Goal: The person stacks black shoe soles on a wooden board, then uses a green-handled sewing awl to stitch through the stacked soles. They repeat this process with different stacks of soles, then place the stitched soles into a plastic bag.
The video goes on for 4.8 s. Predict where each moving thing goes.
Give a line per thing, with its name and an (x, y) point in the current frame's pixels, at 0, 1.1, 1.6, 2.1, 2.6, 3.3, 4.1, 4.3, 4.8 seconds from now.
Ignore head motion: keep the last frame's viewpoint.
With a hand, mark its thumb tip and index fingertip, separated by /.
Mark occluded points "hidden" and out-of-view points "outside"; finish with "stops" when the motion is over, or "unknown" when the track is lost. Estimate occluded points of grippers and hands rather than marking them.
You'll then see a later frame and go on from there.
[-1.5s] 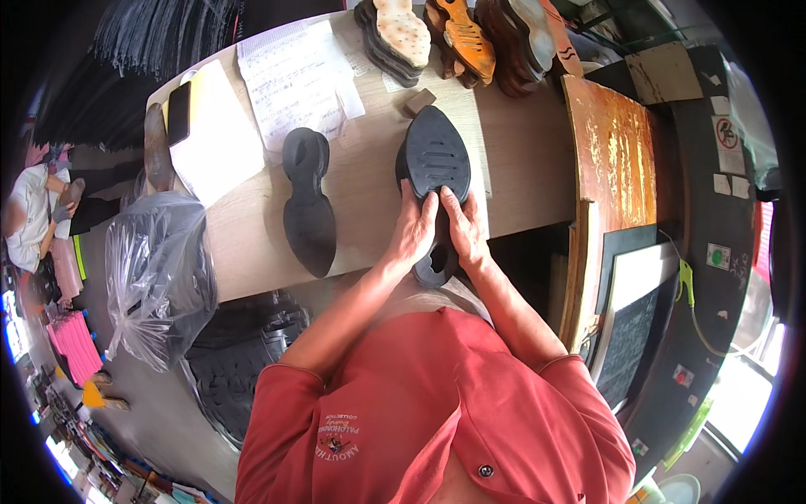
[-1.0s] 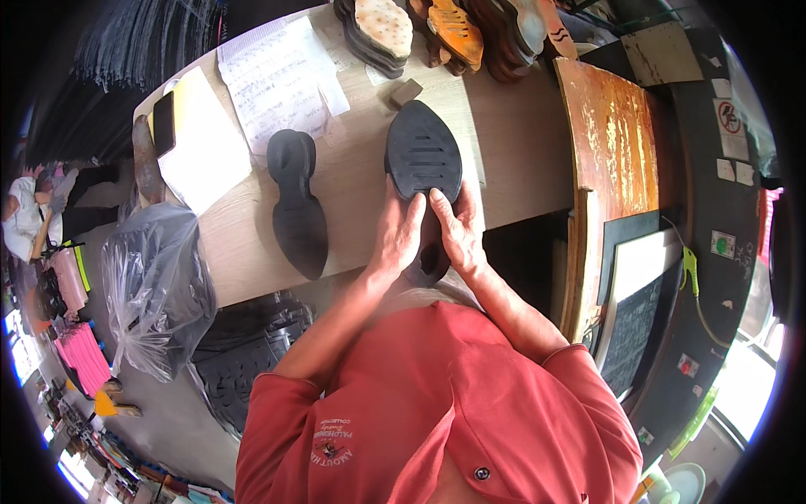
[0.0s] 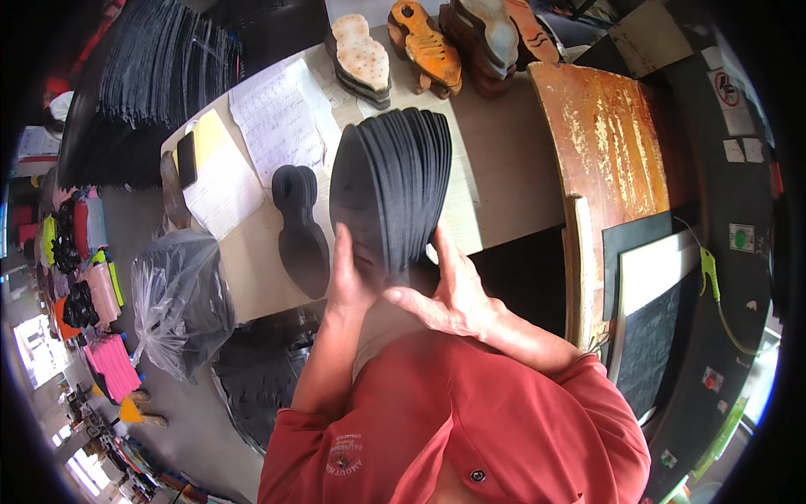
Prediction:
stack of black shoe soles: (390, 220) (479, 298) (592, 273) (650, 229) (630, 232) (629, 221) (618, 208) (616, 205) (613, 199)
green-handled air gun with hose: (709, 268) (709, 268) (709, 268) (709, 268) (709, 268) (698, 264) (668, 331) (667, 346) (665, 355)
left hand: (329, 227)/(374, 202) (471, 300)/(480, 258) (606, 242)/(602, 245) (671, 204)/(651, 194) (618, 234)/(637, 190) (621, 266)/(653, 227) (624, 237)/(642, 203) (624, 233)/(642, 197) (611, 222)/(636, 179)
right hand: (391, 300)/(418, 207) (510, 342)/(537, 258) (566, 326)/(602, 274) (649, 262)/(664, 249) (625, 270)/(654, 271) (692, 264)/(698, 272) (658, 341)/(658, 348) (657, 355)/(658, 363) (655, 360)/(658, 366)

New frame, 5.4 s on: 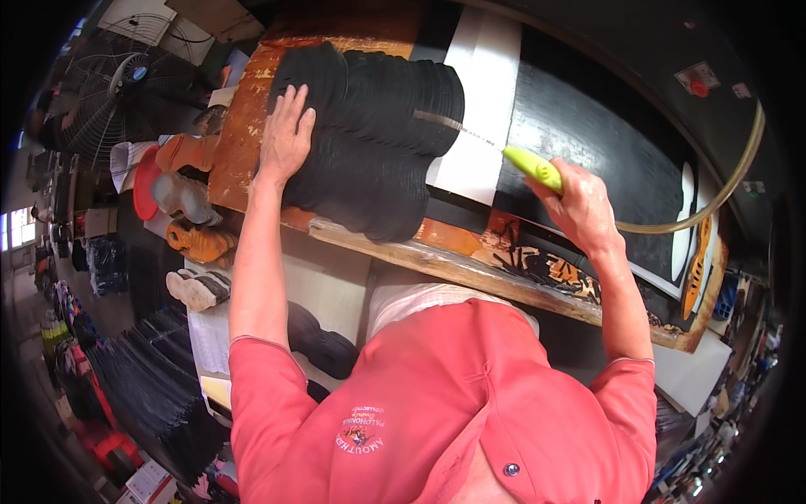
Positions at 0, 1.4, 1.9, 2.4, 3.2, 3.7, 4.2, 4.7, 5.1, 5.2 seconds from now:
green-handled air gun with hose: (533, 166) (524, 183) (558, 191) (535, 193) (559, 202) (552, 192) (515, 201) (446, 140) (474, 136) (469, 155)
left hand: (310, 114)/(299, 88) (311, 115)/(293, 87) (321, 116)/(298, 85) (336, 120)/(308, 81) (334, 121)/(306, 81) (329, 116)/(307, 82) (300, 106)/(298, 85) (289, 97)/(290, 75) (282, 94)/(283, 73) (282, 93)/(282, 72)
right hand: (531, 186)/(546, 178) (534, 185)/(548, 178) (556, 205)/(570, 196) (541, 212)/(550, 200) (559, 210)/(574, 203) (555, 196)/(565, 189) (514, 215)/(527, 206) (454, 162)/(468, 155) (473, 159)/(484, 150) (478, 166)/(487, 157)

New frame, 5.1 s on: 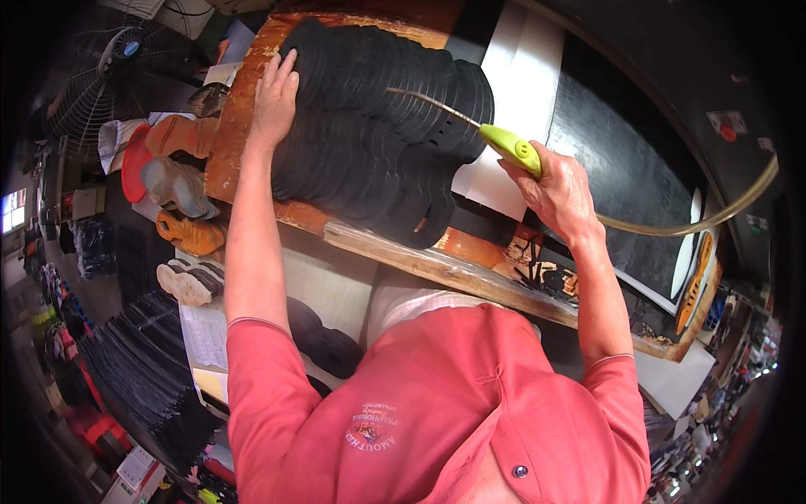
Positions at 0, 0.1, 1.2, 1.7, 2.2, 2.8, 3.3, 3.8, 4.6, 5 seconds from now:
green-handled air gun with hose: (510, 146) (502, 166) (564, 180) (586, 206) (506, 219) (459, 84) (535, 149) (535, 235) (455, 118) (501, 100)
left hand: (293, 75)/(294, 51) (293, 74)/(293, 51) (324, 83)/(301, 51) (323, 84)/(302, 52) (288, 71)/(300, 52) (277, 69)/(296, 52) (309, 77)/(295, 53) (303, 75)/(293, 53) (290, 70)/(292, 55) (293, 71)/(295, 56)
right hand: (506, 170)/(517, 161) (509, 178)/(519, 168) (557, 198)/(567, 191) (582, 217)/(593, 214) (515, 231)/(529, 222) (460, 111)/(479, 108) (531, 168)/(541, 161) (538, 248)/(553, 239) (460, 135)/(479, 133) (501, 123)/(518, 119)

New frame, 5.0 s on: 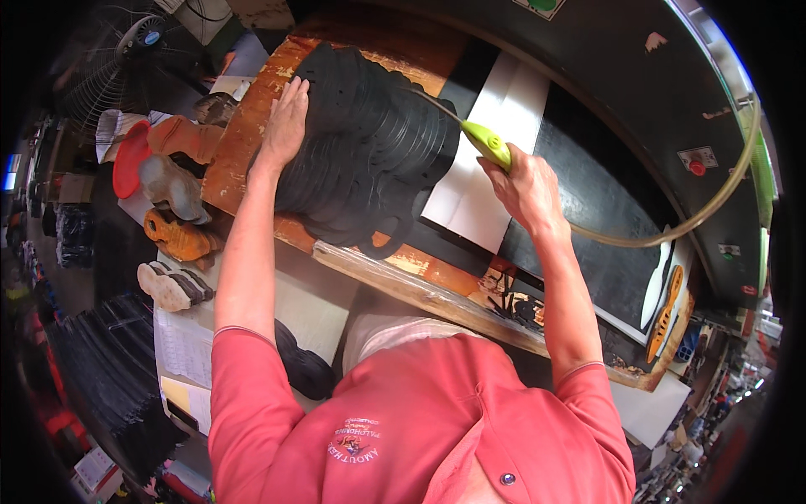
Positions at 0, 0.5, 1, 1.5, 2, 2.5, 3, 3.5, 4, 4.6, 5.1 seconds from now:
green-handled air gun with hose: (486, 142) (535, 238) (473, 249) (475, 140) (503, 221) (568, 233) (524, 258) (438, 131) (679, 62) hidden hidden
left hand: (301, 95)/(304, 80) (307, 98)/(310, 78) (307, 108)/(305, 85) (311, 111)/(308, 82) (305, 109)/(308, 83) (319, 117)/(309, 84) (312, 116)/(308, 89) (305, 118)/(311, 93) (311, 124)/(304, 95) stops
right hand: (485, 163)/(500, 160) (525, 257)/(538, 251) (474, 262)/(489, 253) (469, 160)/(481, 154) (500, 232)/(507, 218) (551, 250)/(565, 247) (519, 274)/(534, 264) (438, 156)/(460, 155) (649, 72)/(658, 61) (545, 24)/(550, 2) (431, 146)/(457, 118)

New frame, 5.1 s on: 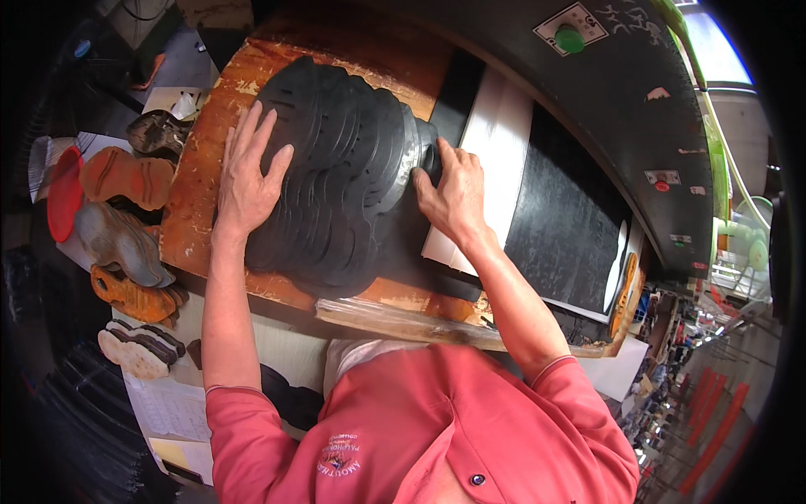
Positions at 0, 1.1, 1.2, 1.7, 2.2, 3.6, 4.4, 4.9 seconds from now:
stack of black shoe soles: (334, 176) (330, 176) (319, 172) (328, 182) (328, 175) (327, 185) (304, 190) (296, 173)
left hand: (285, 148)/(271, 112) (270, 143)/(267, 114) (265, 137)/(268, 112) (259, 163)/(261, 130) (317, 216)/(313, 157) (333, 212)/(341, 136) (345, 203)/(331, 131) (304, 183)/(251, 108)
right hand: (418, 173)/(443, 141) (340, 188)/(349, 161) (320, 177)/(326, 153) (348, 221)/(334, 164) (403, 220)/(378, 134) (386, 163)/(388, 136) (331, 183)/(344, 123) (351, 267)/(377, 123)

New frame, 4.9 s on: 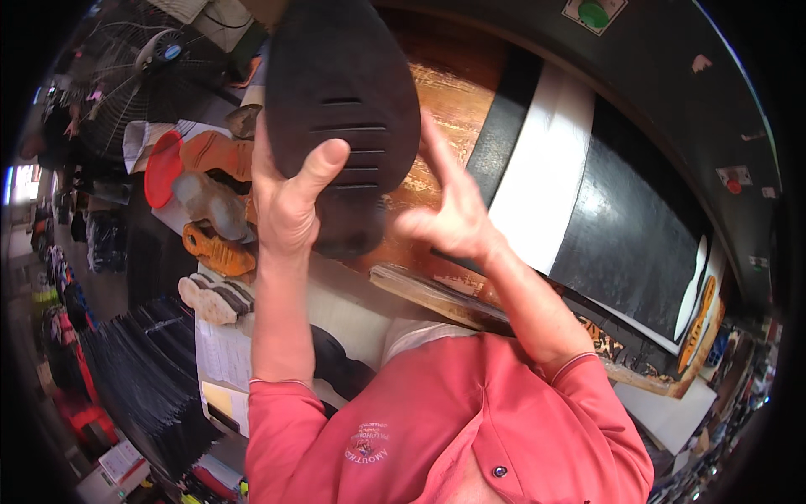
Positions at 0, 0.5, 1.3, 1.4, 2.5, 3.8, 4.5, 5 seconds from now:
stack of black shoe soles: (344, 145) (337, 307) (333, 448) (332, 449) (329, 452) (304, 412) (318, 400) (322, 394)
left hand: (339, 147)/(310, 98) (288, 336)/(294, 288) (314, 459)/(313, 441) (313, 461)/(312, 444) (317, 471)/(310, 449) (371, 437)/(381, 425) (298, 415)/(314, 399) (297, 405)/(323, 396)
right hand: (386, 225)/(425, 111) (404, 362)/(395, 279) (363, 466)/(350, 428) (361, 467)/(348, 430) (351, 459)/(324, 436) (274, 405)/(244, 401) (300, 391)/(317, 386) (304, 380)/(318, 384)

